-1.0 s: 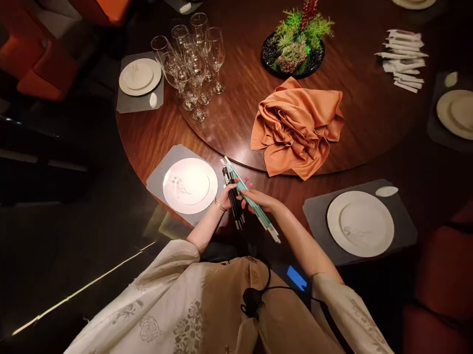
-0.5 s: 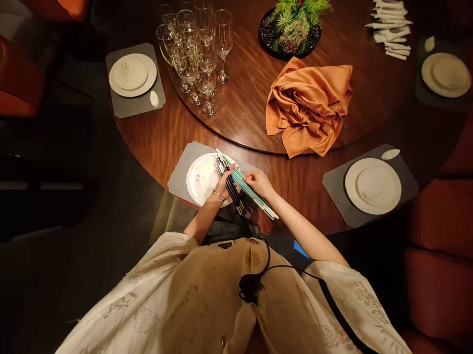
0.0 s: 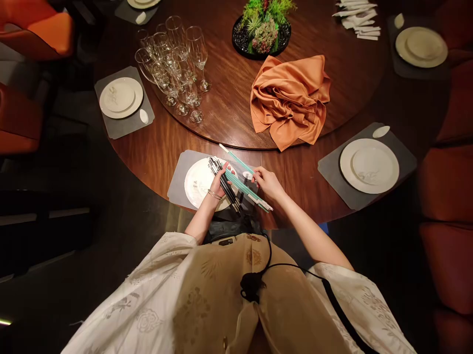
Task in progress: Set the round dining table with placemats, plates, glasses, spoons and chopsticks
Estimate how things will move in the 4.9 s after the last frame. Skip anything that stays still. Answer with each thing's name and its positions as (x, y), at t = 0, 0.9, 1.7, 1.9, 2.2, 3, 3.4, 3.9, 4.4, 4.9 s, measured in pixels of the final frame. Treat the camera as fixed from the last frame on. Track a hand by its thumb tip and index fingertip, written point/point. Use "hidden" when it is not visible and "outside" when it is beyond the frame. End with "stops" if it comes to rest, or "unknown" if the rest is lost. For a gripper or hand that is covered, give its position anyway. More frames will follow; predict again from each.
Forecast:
bundle of black and teal chopsticks: (234, 186) (215, 192) (188, 191) (180, 183) (177, 176) (180, 173) (200, 184) (312, 247) (403, 259) outside
pair of teal chopsticks: (239, 162) (274, 161) (268, 195) (276, 186) (254, 185) (252, 189) (254, 193) stops
left hand: (227, 168)/(228, 162) (206, 174)/(207, 170) (178, 175)/(179, 173) (173, 165)/(174, 162) (172, 158)/(173, 155) (178, 156)/(179, 154) (204, 166)/(205, 164) (324, 229)/(331, 224) (423, 246)/(423, 242) outside
right hand: (252, 175)/(250, 176) (272, 166)/(269, 163) (265, 186)/(259, 196) (259, 197)/(255, 199) (249, 203)/(254, 200) (246, 209)/(250, 204) (260, 216)/(259, 213) (324, 256)/(318, 254) (427, 245)/(414, 239) outside

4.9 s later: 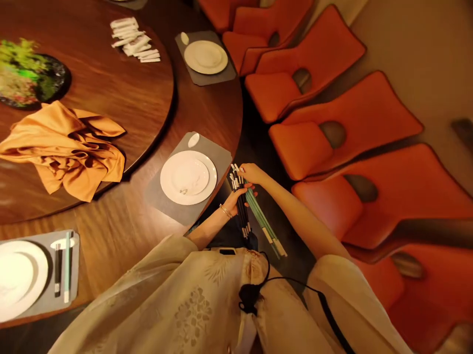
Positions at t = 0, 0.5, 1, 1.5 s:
bundle of black and teal chopsticks: (250, 208) (226, 156) (200, 165) (184, 193)
single teal chopstick: hidden (214, 140) (190, 143) (212, 91)
left hand: (248, 187)/(251, 183) (209, 145)/(205, 140) (180, 162)/(175, 159) (164, 199)/(160, 197)
right hand: (238, 171)/(240, 175) (189, 134)/(198, 136) (154, 136)/(165, 133) (196, 111)/(197, 114)

